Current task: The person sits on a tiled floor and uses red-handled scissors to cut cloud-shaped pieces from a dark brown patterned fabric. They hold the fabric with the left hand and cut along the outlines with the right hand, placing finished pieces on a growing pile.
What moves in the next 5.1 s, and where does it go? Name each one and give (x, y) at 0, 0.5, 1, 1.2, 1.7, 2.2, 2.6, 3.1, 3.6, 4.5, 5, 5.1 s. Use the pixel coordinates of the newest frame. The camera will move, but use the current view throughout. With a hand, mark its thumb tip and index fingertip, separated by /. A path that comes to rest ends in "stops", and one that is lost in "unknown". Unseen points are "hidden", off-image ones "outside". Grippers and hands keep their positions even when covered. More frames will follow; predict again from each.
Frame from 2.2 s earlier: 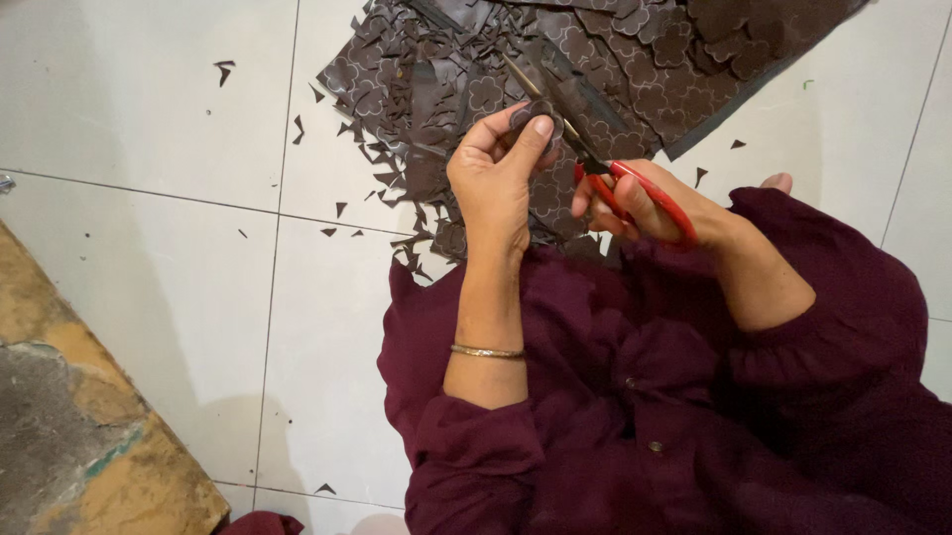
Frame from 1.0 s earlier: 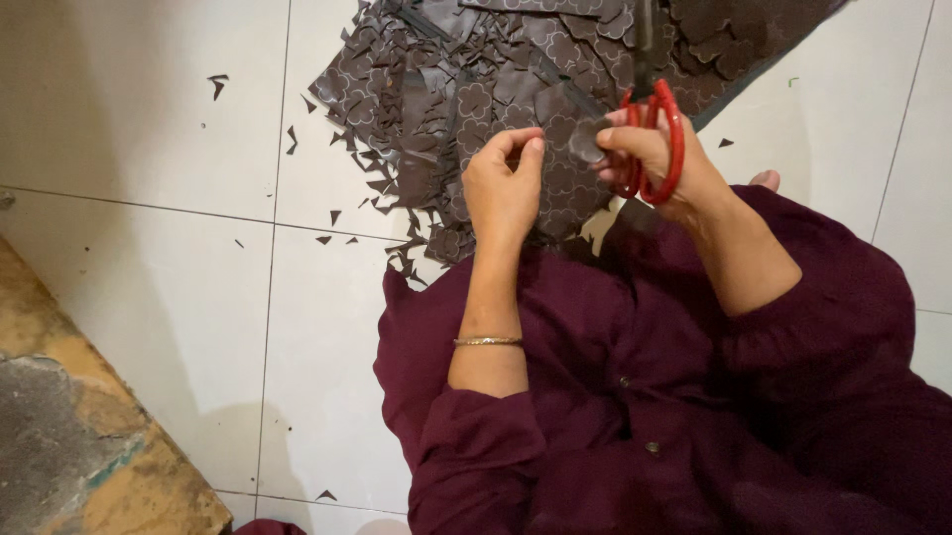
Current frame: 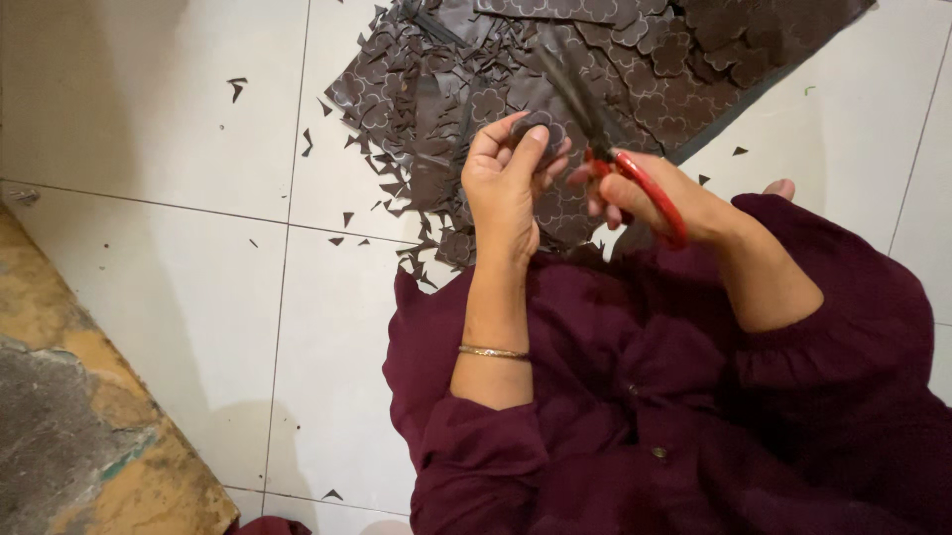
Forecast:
red-handled scissors: (604, 155) (598, 173) (595, 170) (595, 171) (605, 151) (643, 102) (780, 68) (721, 75) (653, 86) (665, 100) (586, 159) (585, 169)
small brown cloud-shaped fabric piece: (537, 134) (535, 130) (536, 130) (536, 128) (543, 139) (600, 145) (696, 67) hidden hidden hidden hidden hidden
small brown cloud-shaped fabric piece: hidden hidden hidden hidden hidden hidden hidden hidden (570, 132) (583, 129) (511, 115) (511, 112)
left hand: (537, 133)/(527, 119) (543, 134)/(527, 116) (546, 133)/(527, 116) (545, 133)/(525, 114) (556, 140)/(547, 127) (513, 132)/(525, 118) (515, 152)/(491, 117) (509, 163)/(506, 145) (567, 132)/(563, 121) (572, 143)/(569, 148) (522, 128)/(514, 132) (526, 124)/(515, 135)
right hand: (604, 186)/(577, 183) (595, 203)/(577, 202) (627, 189)/(600, 226) (629, 185)/(603, 229) (592, 182)/(579, 193) (607, 144)/(617, 159) (753, 35)/(732, 41) (673, 69)/(655, 74) (622, 117)/(605, 133) (605, 155)/(605, 142) (592, 197)/(556, 182) (590, 212)/(551, 188)

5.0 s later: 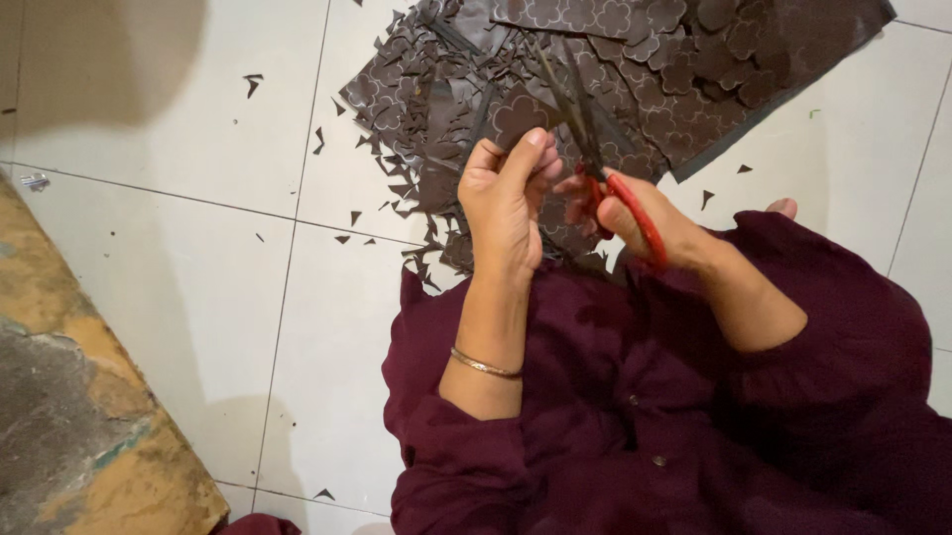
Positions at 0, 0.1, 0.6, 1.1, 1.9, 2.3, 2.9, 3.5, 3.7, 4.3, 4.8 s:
red-handled scissors: (593, 169) (592, 178) (593, 181) (598, 179) (600, 175) (608, 173) (612, 170) (611, 175) (611, 178) (599, 180) (606, 176)
small brown cloud-shaped fabric piece: (522, 122) (522, 119) (545, 121) (548, 128) (537, 125) stops
left hand: (532, 135)/(524, 139) (537, 132)/(525, 142) (560, 138)/(551, 139) (566, 139)/(556, 141) (553, 138)/(548, 135) (554, 140)/(549, 136) (552, 138)/(542, 141) stops
right hand: (598, 207)/(563, 190) (596, 221)/(557, 197) (609, 227)/(566, 205) (623, 224)/(567, 200) (636, 211)/(582, 214) (647, 204)/(598, 214) (649, 206)/(615, 218) (650, 210)/(604, 221) (664, 212)/(605, 226) (654, 212)/(596, 231) (670, 204)/(609, 229)

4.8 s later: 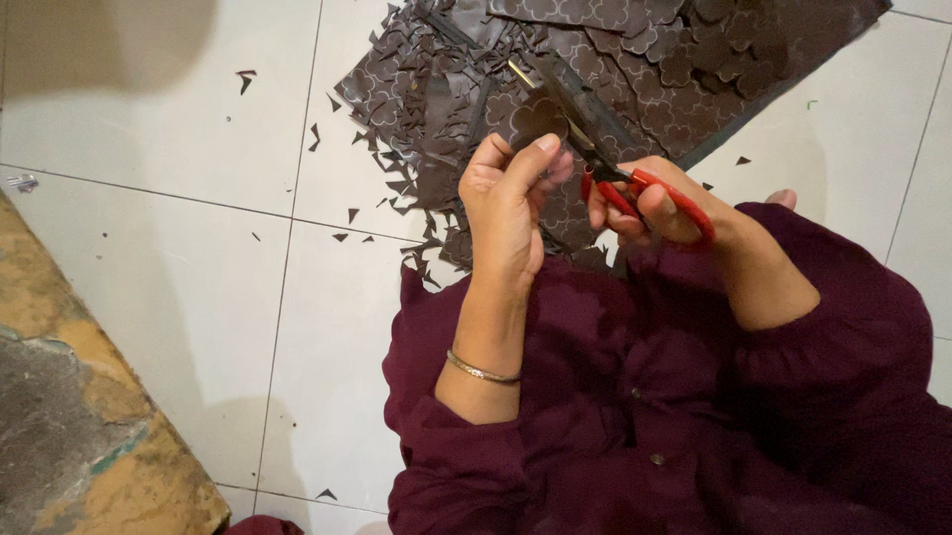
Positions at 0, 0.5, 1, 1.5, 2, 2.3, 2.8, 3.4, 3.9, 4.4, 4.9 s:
red-handled scissors: (605, 169) (615, 166) (621, 168) (614, 176) (619, 177) (624, 174) (604, 179) (611, 157) (619, 178) stops
small brown cloud-shaped fabric piece: (538, 122) (536, 121) (526, 122) (520, 127) (526, 135) (529, 132) (529, 134) (527, 133) (547, 144) (542, 144) (540, 138)
left hand: (548, 138)/(540, 138) (544, 139)/(531, 146) (532, 143)/(524, 144) (538, 126)/(529, 126) (543, 138)/(540, 133) (538, 135)/(537, 132) (539, 134)/(534, 139) (542, 138)/(537, 137) (558, 148)/(559, 156) (556, 144)/(559, 144) (550, 141)/(553, 144)
right hand: (671, 197)/(608, 224) (676, 194)/(619, 219) (682, 199)/(633, 223) (653, 210)/(617, 224) (664, 212)/(621, 228) (673, 209)/(625, 225) (658, 208)/(607, 230) (656, 196)/(593, 209) (652, 224)/(590, 207) (677, 214)/(609, 223) (674, 217)/(601, 227)

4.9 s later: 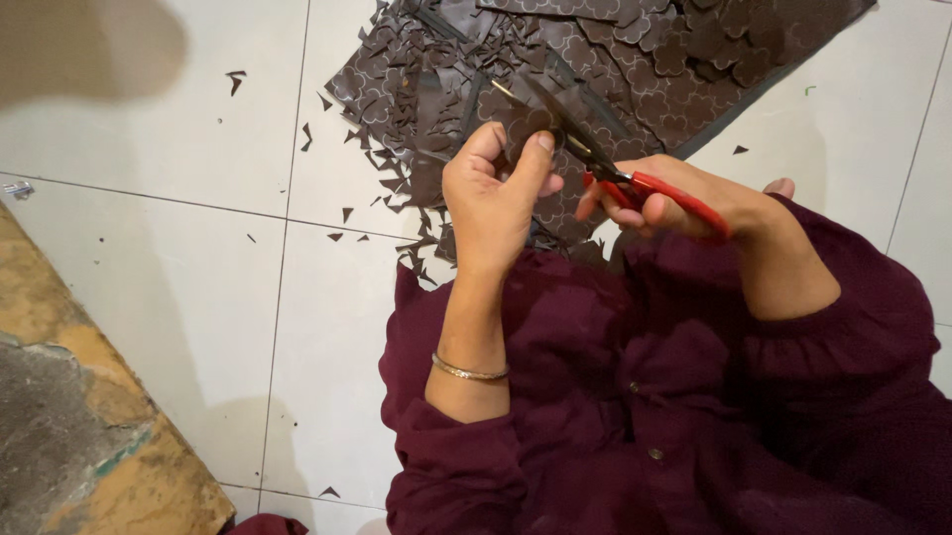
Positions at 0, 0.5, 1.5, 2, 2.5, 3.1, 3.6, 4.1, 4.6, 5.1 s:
red-handled scissors: (610, 175) (597, 172) (626, 126) (601, 172) (600, 171) (599, 168) (606, 153) (627, 128) (655, 109) (606, 139)
small brown cloud-shaped fabric piece: (533, 132) (522, 127) (565, 133) (534, 133) (537, 131) (532, 129) (521, 130) (573, 143) (577, 151) (529, 126)
left hand: (543, 135)/(546, 139) (538, 126)/(540, 133) (571, 140)/(567, 143) (542, 139)/(542, 129) (547, 134)/(543, 140) (541, 133)/(542, 136) (535, 136)/(532, 137) (577, 148)/(571, 140) (582, 162)/(572, 159) (537, 131)/(520, 122)
right hand: (667, 211)/(596, 221) (649, 194)/(600, 226) (593, 170)/(592, 166) (604, 215)/(569, 187) (632, 204)/(585, 212) (638, 196)/(601, 218) (617, 191)/(601, 203) (589, 168)/(595, 150) (607, 141)/(609, 132) (598, 156)/(566, 170)

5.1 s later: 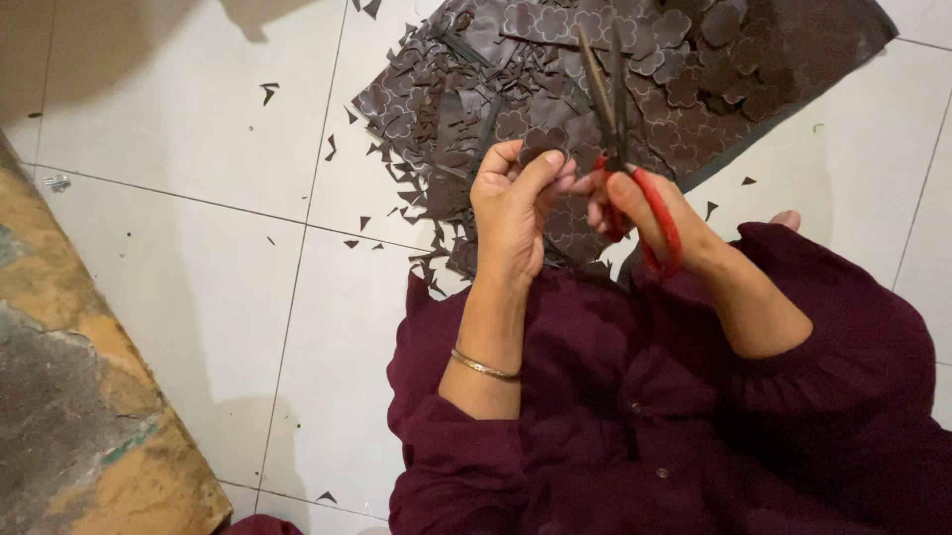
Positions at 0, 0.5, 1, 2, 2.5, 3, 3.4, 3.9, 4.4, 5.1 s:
red-handled scissors: (619, 163) (597, 198) (598, 197) (602, 185) (600, 186) (619, 161) (637, 135) (785, 92) (795, 89) (750, 94)
small brown cloud-shaped fabric piece: (544, 147) (539, 140) (541, 139) (551, 131) (550, 133) (552, 137) (594, 172) (720, 4) stops
brown fabric strip with cloud outlines: (577, 25) (577, 25) (577, 25) (577, 25) (577, 25) (577, 25) (577, 25) (577, 25) (577, 25) (576, 51)
left hand: (552, 152)/(536, 143) (547, 152)/(528, 146) (550, 151)/(531, 148) (547, 149)/(538, 140) (548, 151)/(539, 141) (554, 148)/(548, 138) (585, 192)/(570, 148) (550, 193)/(535, 159) (548, 103)/(541, 51) (535, 75)/(530, 44)
right hand: (610, 179)/(579, 191) (592, 214)/(569, 224) (597, 211)/(574, 234) (612, 196)/(574, 226) (614, 197)/(572, 231) (627, 180)/(588, 214) (605, 169)/(608, 181) (766, 50)/(747, 63) (764, 57)/(755, 59) (703, 83)/(692, 88)

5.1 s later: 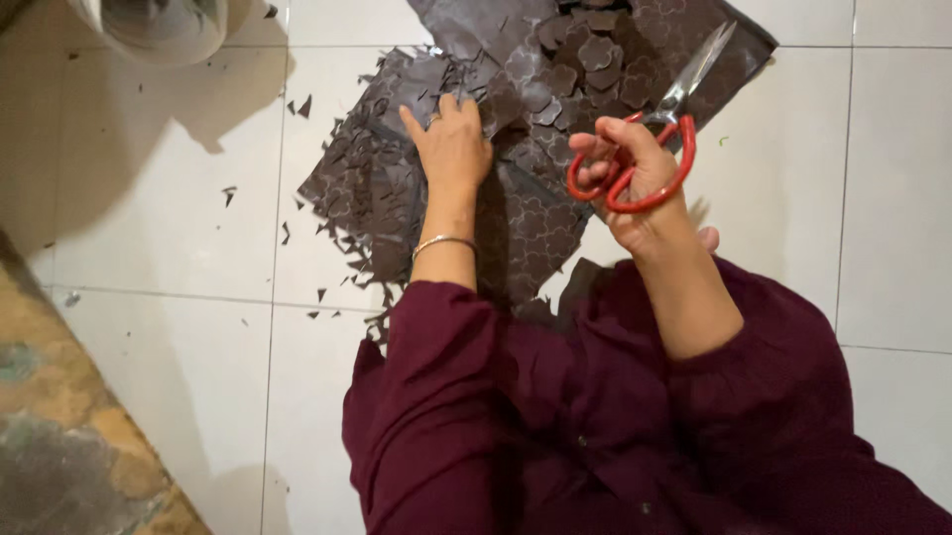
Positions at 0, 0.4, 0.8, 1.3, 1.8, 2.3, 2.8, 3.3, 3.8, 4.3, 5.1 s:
red-handled scissors: (657, 122) (604, 134) (623, 114) (575, 150) (579, 160) (528, 234) stops
brown fabric strip with cloud outlines: (479, 119) (504, 176) (503, 215) (448, 220) (399, 228) (377, 242) (409, 234) (403, 237) stops
left hand: (475, 132)/(465, 106) (512, 206)/(497, 173) (514, 234)/(508, 212) (486, 201)/(494, 189) (453, 188)/(434, 155) (437, 195)/(405, 167) (477, 192)/(449, 157) (472, 193)/(446, 158) stops
right hand: (613, 119)/(605, 125) (551, 151)/(557, 143) (566, 145)/(571, 135) (539, 205)/(540, 182) (554, 184)/(545, 184) (524, 256)/(516, 252) (537, 251)/(527, 257) (539, 251)/(526, 265) (544, 259)/(524, 266) (542, 259)/(538, 267) (543, 244)/(554, 269)

